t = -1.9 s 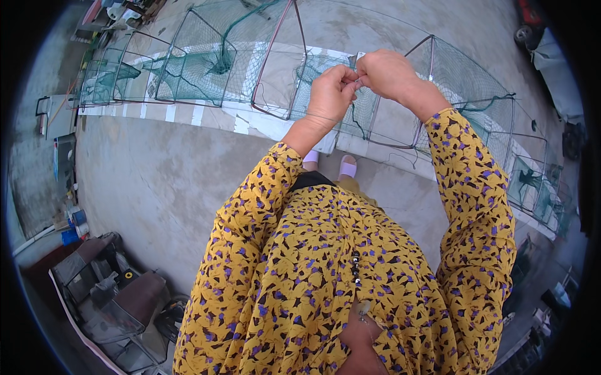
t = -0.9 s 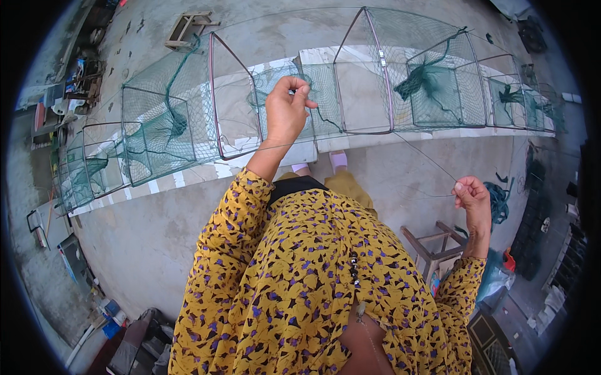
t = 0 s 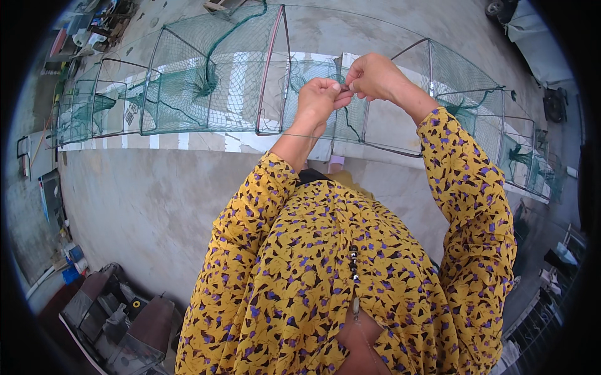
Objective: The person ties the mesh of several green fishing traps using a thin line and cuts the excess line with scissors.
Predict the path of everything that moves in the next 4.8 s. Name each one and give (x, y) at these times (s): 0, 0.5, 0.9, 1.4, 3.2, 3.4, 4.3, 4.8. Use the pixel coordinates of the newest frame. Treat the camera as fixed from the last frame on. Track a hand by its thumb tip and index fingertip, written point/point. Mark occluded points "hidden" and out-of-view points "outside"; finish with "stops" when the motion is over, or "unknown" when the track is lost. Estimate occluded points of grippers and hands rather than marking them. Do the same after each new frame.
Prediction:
thin dark green line: (346, 88) (342, 82) (342, 82) (321, 38) (365, 81) (367, 79) (362, 90) (356, 90)
left hand: (337, 84)/(339, 86) (337, 78)/(337, 80) (341, 86)/(340, 87) (304, 39)/(307, 27) (363, 99)/(361, 98) (371, 96)/(363, 97) (352, 90)/(347, 91) (350, 90)/(348, 86)
right hand: (354, 86)/(354, 85) (350, 80)/(351, 77) (349, 86)/(349, 72) (364, 70)/(346, 62) (361, 56)/(362, 56) (356, 33)/(355, 35) (369, 68)/(372, 62) (368, 80)/(364, 76)

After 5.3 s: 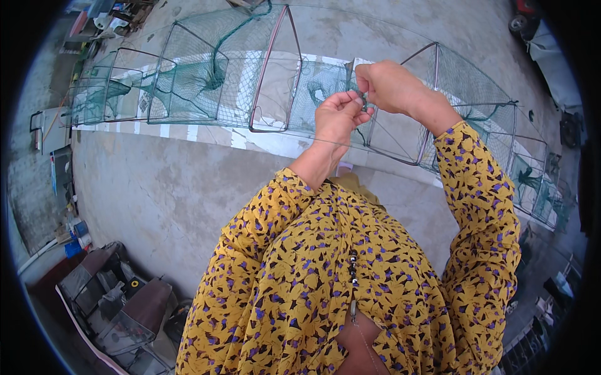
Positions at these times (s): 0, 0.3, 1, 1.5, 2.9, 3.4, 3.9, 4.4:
thin dark green line: (365, 101) (366, 101) (361, 106) (357, 73) (360, 106) (391, 70) (398, 56) (409, 55)
left hand: (360, 99)/(359, 97) (360, 99)/(360, 96) (366, 104)/(362, 101) (360, 101)/(368, 109) (365, 106)/(362, 101) (364, 95)/(366, 90) (378, 85)/(379, 84) (408, 62)/(406, 66)
right hand: (375, 92)/(371, 86) (374, 91)/(369, 86) (366, 105)/(371, 99) (359, 27)/(349, 34) (372, 109)/(380, 109) (429, 26)/(428, 32) (416, 7)/(408, 12) (414, 61)/(409, 58)

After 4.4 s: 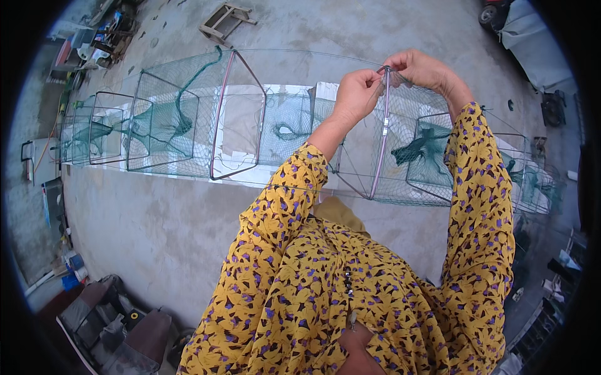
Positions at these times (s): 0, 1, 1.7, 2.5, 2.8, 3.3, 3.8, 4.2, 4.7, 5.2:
thin dark green line: (383, 75) (381, 78) (385, 70) (353, 67) (376, 77) (369, 69) (369, 66) (372, 65) (387, 56) (406, 54)
left hand: (382, 83)/(381, 87) (369, 58)/(373, 60) (381, 61)/(385, 66) (368, 47)/(381, 59) (377, 56)/(384, 61) (375, 56)/(377, 61) (371, 49)/(377, 58) (371, 51)/(373, 56) (383, 56)/(392, 49) (386, 58)/(396, 49)
right hand: (388, 80)/(384, 78) (390, 59)/(397, 67) (398, 68)/(395, 54) (356, 53)/(364, 48) (381, 56)/(380, 62) (390, 77)/(389, 71) (389, 67)/(383, 63) (393, 65)/(388, 62) (400, 45)/(400, 35) (435, 39)/(440, 32)

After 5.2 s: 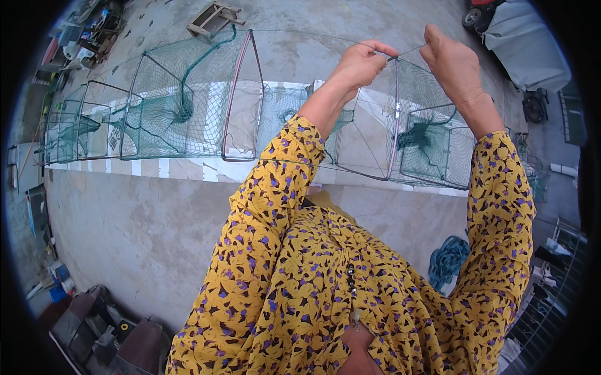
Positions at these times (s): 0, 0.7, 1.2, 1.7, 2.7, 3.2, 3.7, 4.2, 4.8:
thin dark green line: (404, 54) (372, 61) (373, 56) (376, 55) (365, 134) stops
thin dark green line: hidden hidden hidden hidden hidden (294, 117) (292, 104) (281, 99) (290, 128)
left hand: (386, 64)/(395, 56) (369, 58)/(373, 65) (367, 57)/(374, 66) (369, 58)/(373, 63) (302, 68)/(303, 65) (300, 120)/(285, 114) (292, 105)/(288, 103) (282, 106)/(275, 104) (276, 106)/(270, 107)
right hand: (426, 45)/(430, 39) (387, 75)/(381, 69) (382, 72)/(378, 69) (389, 66)/(386, 66) (358, 89)/(349, 77) (314, 121)/(300, 110) (301, 105)/(295, 99) (285, 97)/(282, 93) (301, 131)/(303, 131)

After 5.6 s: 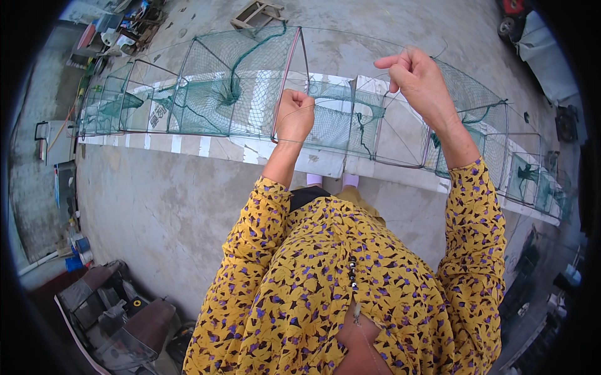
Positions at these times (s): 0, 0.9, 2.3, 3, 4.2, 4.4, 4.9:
thin dark green line: (347, 82) (319, 106) (314, 94) (316, 96) (326, 101) (316, 89) (316, 111)
right hand: (389, 69)/(397, 75) (332, 104)/(330, 100) (325, 88)/(328, 82) (328, 60)/(329, 61) (358, 96)/(362, 92) (331, 56)/(335, 65) (314, 96)/(327, 102)

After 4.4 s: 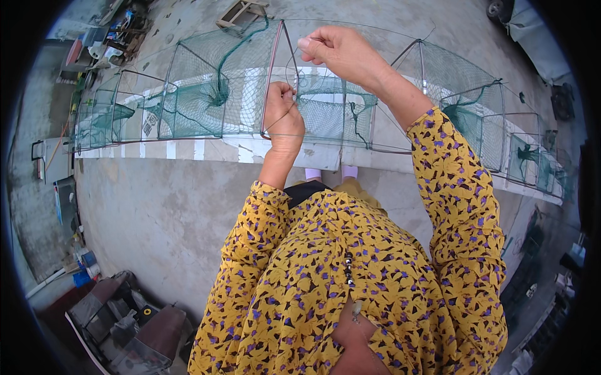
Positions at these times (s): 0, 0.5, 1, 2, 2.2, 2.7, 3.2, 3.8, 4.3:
thin dark green line: (293, 80) (295, 101) (295, 104) (303, 104) (308, 100) (323, 87) (351, 77) (306, 101) (311, 110)
left hand: (287, 91)/(290, 91) (293, 92)/(295, 90) (288, 94)/(290, 91) (298, 97)/(302, 96) (302, 98)/(302, 99) (302, 98)/(301, 99) (306, 102)/(298, 96) (308, 104)/(307, 104) (309, 106)/(310, 108)
right hand: (304, 44)/(310, 53) (291, 87)/(305, 91) (308, 115)/(302, 107) (322, 98)/(328, 94) (337, 88)/(343, 85) (359, 78)/(368, 77) (419, 49)/(431, 47) (322, 87)/(325, 86) (321, 106)/(321, 104)

